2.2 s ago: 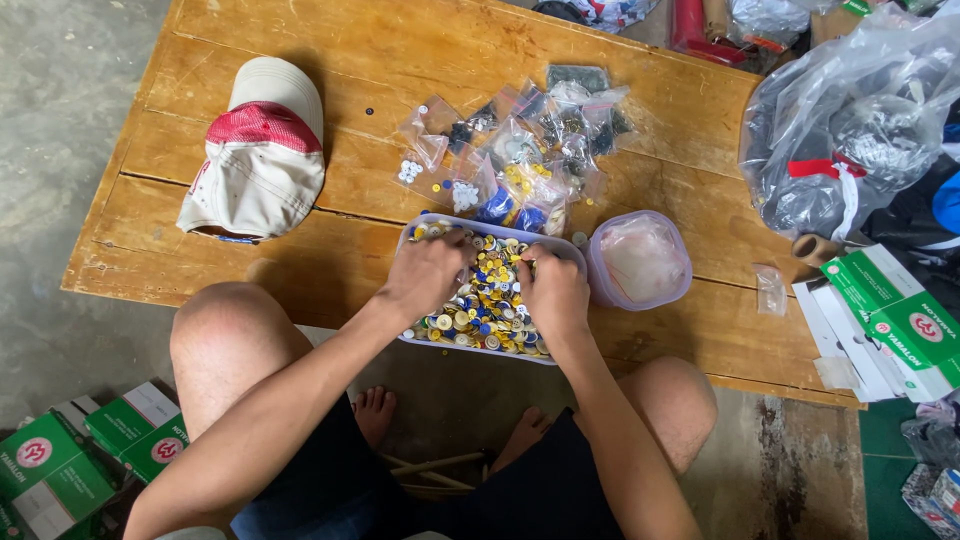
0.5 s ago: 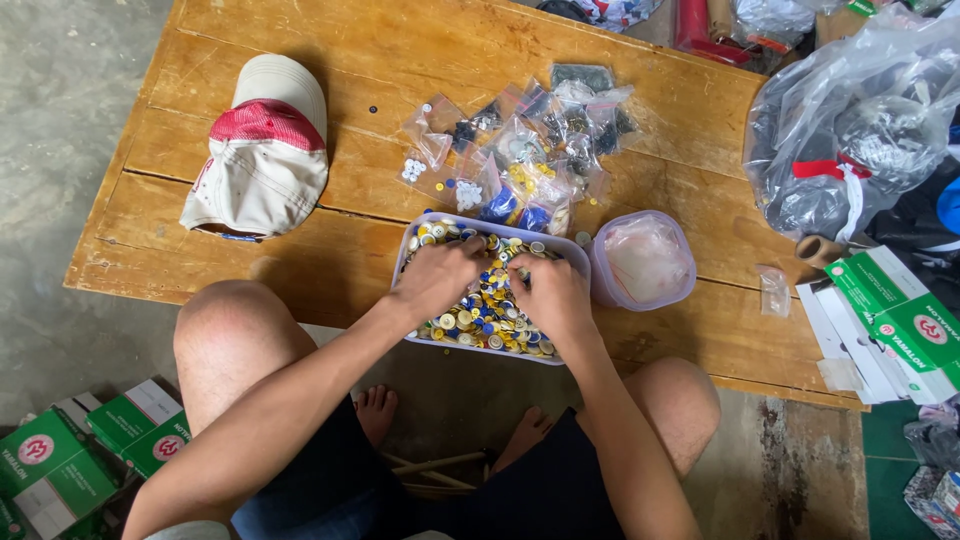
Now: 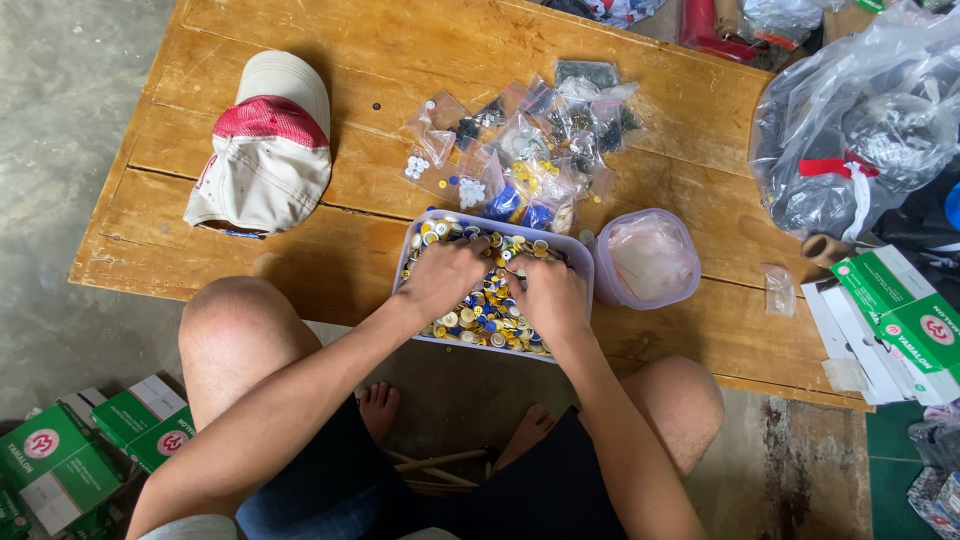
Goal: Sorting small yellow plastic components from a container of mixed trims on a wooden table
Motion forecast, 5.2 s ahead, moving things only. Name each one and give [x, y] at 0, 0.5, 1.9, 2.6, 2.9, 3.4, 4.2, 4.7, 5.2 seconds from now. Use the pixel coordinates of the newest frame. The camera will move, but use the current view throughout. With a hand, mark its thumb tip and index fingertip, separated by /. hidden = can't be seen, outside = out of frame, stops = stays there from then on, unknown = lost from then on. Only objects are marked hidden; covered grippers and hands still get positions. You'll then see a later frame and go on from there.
left hand: [466, 270]/[484, 271] [466, 274]/[482, 270] [480, 271]/[498, 256] [472, 277]/[484, 268] [483, 273]/[493, 267] [496, 289]/[498, 278] [476, 273]/[481, 267] [487, 279]/[500, 268] [475, 274]/[484, 265]
right hand: [512, 279]/[511, 271] [529, 270]/[517, 265] [523, 244]/[513, 252] [513, 269]/[511, 269] [534, 260]/[533, 252] [536, 273]/[534, 267] [536, 272]/[537, 271] [517, 276]/[516, 270] [534, 251]/[525, 257]

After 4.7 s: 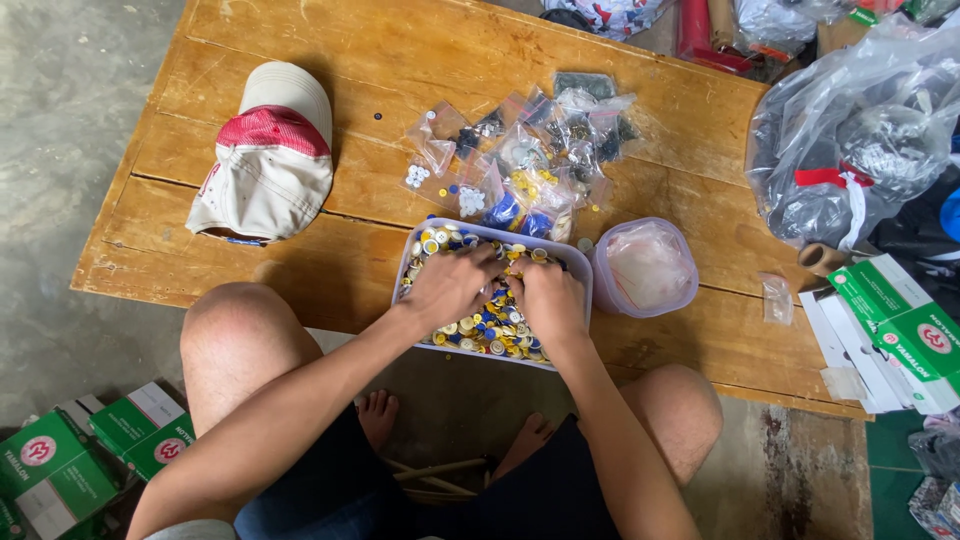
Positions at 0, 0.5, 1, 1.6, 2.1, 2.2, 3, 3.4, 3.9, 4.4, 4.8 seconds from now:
small clear zip bag: [486, 291] [476, 286] [471, 288] [458, 264] [483, 297] [482, 292] [482, 289] [478, 275] [476, 274] [477, 260] [479, 265]
left hand: [486, 285]/[498, 275] [474, 281]/[482, 272] [466, 276]/[481, 274] [464, 247]/[486, 236] [471, 299]/[496, 291] [469, 294]/[493, 288] [471, 286]/[488, 284] [474, 277]/[488, 270] [468, 278]/[486, 265] [489, 263]/[494, 259] [494, 266]/[512, 258]
right hand: [516, 282]/[514, 276] [532, 257]/[524, 264] [548, 247]/[551, 264] [508, 306]/[502, 295] [514, 280]/[518, 275] [527, 265]/[515, 270] [507, 332]/[510, 323] [526, 272]/[530, 261] [504, 301]/[497, 296] [517, 267]/[503, 271] [518, 252]/[500, 267]

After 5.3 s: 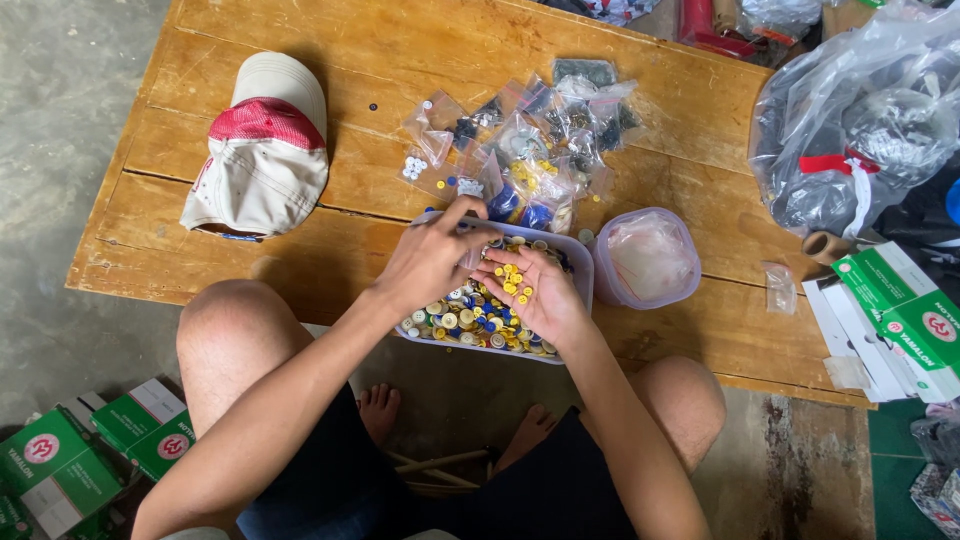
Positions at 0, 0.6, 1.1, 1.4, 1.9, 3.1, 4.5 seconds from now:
small clear zip bag: [471, 258] [484, 283] [476, 268] [471, 259] [462, 243] [497, 319] [470, 260]
handful of small yellow buttons: [513, 280] [508, 293] [510, 289] [508, 285] [527, 274] hidden [536, 275]
left hand: [468, 258]/[494, 243] [487, 284]/[500, 282] [480, 281]/[495, 276] [483, 261]/[493, 255] [472, 246]/[487, 239] [506, 327]/[518, 314] [479, 268]/[495, 259]
right hand: [520, 244]/[488, 252] [512, 249]/[482, 263] [520, 248]/[494, 266] [515, 245]/[483, 253] [534, 239]/[507, 234] [588, 218]/[572, 260] [537, 246]/[518, 247]

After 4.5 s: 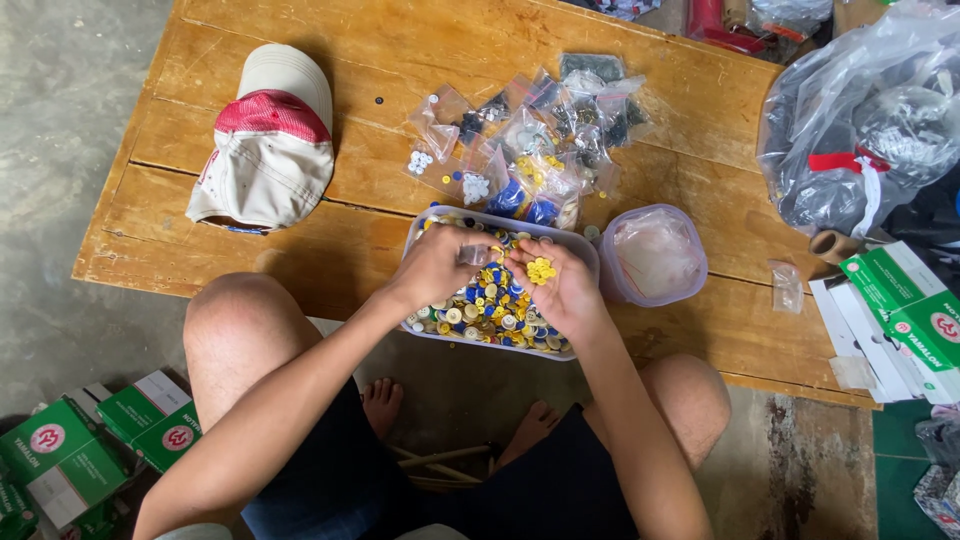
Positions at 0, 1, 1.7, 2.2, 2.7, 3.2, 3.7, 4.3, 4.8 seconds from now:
small clear zip bag: [474, 255] [466, 243] [461, 240] [481, 264] [485, 266] [481, 265] [480, 262] [477, 275] [476, 274]
handful of small yellow buttons: [540, 270] [545, 264] [548, 261] [519, 273] [517, 275] [516, 277] [514, 279] [535, 268] [537, 267]
left hand: [483, 263]/[500, 254] [489, 247]/[500, 239] [492, 245]/[497, 242] [507, 260]/[521, 249] [509, 263]/[522, 252] [491, 268]/[502, 267] [514, 262]/[528, 257] [466, 275]/[487, 275] [468, 273]/[481, 277]
right hand: [541, 241]/[522, 242] [500, 247]/[500, 245] [510, 248]/[511, 245] [530, 243]/[500, 243] [531, 238]/[524, 253] [538, 236]/[540, 266] [523, 251]/[499, 249] [503, 259]/[502, 256] [499, 278]/[495, 268]

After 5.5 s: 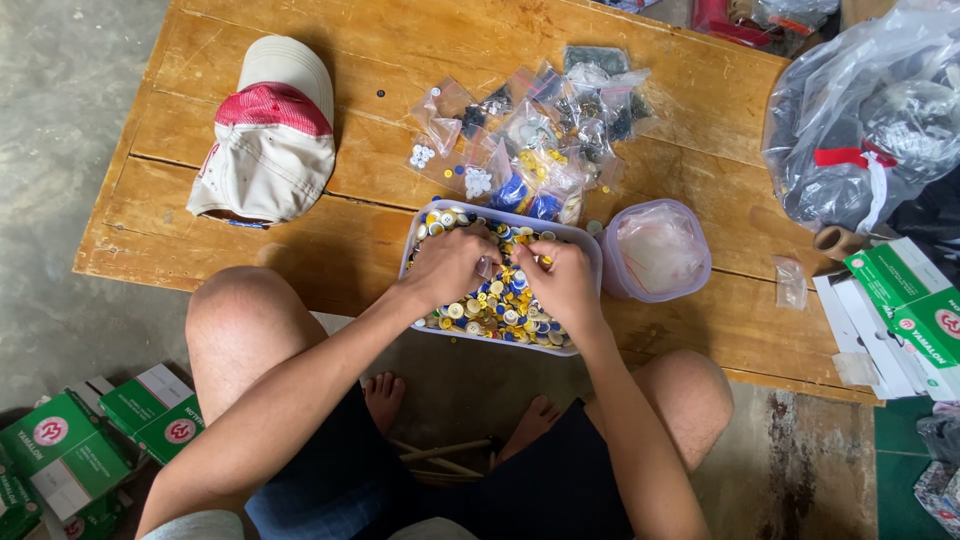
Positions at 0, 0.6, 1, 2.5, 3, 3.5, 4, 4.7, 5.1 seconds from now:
small clear zip bag: [485, 267] [488, 272] [486, 264] [483, 255] [486, 257] [486, 266] [489, 265] [468, 227] [466, 226]
handful of small yellow buttons: [545, 261] hidden hidden [515, 270] [516, 267] [517, 264] [517, 270] [553, 259] [574, 253]
left hand: [483, 267]/[494, 275] [484, 273]/[491, 277] [486, 269]/[499, 265] [505, 259]/[519, 251] [508, 264]/[519, 249] [493, 267]/[504, 257] [497, 266]/[507, 262] [495, 225]/[502, 220] [493, 212]/[500, 215]
right hand: [519, 255]/[514, 259] [515, 278]/[507, 271] [514, 274]/[509, 270] [515, 255]/[508, 253] [529, 236]/[508, 244] [523, 239]/[504, 239] [520, 242]/[503, 242] [555, 230]/[527, 210] [566, 239]/[543, 201]

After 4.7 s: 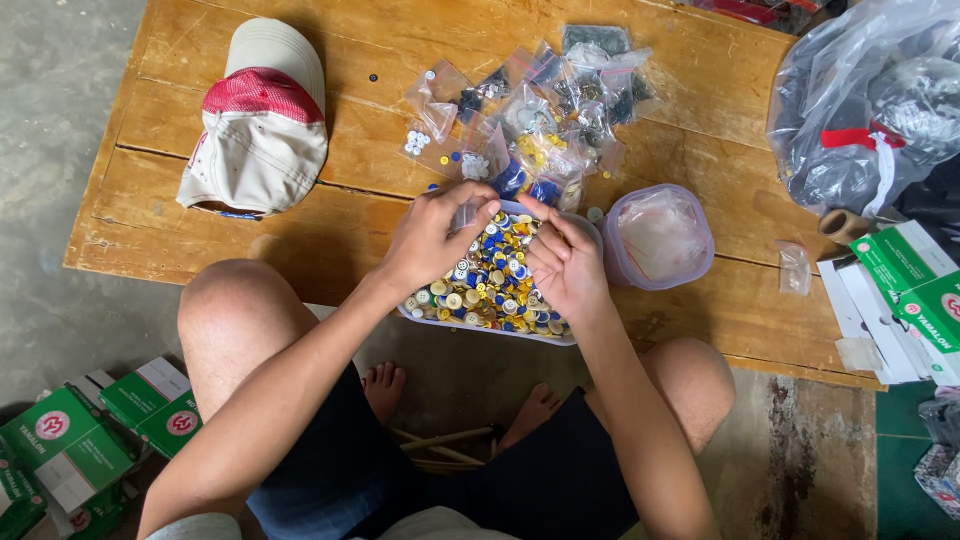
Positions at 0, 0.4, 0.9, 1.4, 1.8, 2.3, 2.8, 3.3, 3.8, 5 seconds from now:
small clear zip bag: [463, 216] [461, 214] [467, 218] [489, 263] [489, 261] [493, 261] [496, 264] [459, 213] [476, 243] [480, 260]
handful of small yellow buttons: [552, 248] [573, 241] [558, 245] [539, 248] [533, 258] [527, 261] [522, 263] [556, 270] [577, 251] hidden
left hand: [491, 214]/[498, 208] [488, 200]/[496, 203] [494, 208]/[499, 212] [518, 251]/[522, 249] [523, 251]/[526, 247] [515, 254]/[520, 245] [517, 251]/[524, 249] [490, 203]/[500, 200] [494, 240]/[495, 243] [483, 267]/[498, 253]
right hand: [553, 218]/[525, 197] [565, 227]/[541, 187] [557, 220]/[535, 184] [534, 227]/[517, 194] [528, 237]/[512, 197] [538, 221]/[506, 206] [536, 215]/[503, 205] [556, 222]/[537, 189] [572, 227]/[565, 167] [573, 203]/[582, 251]

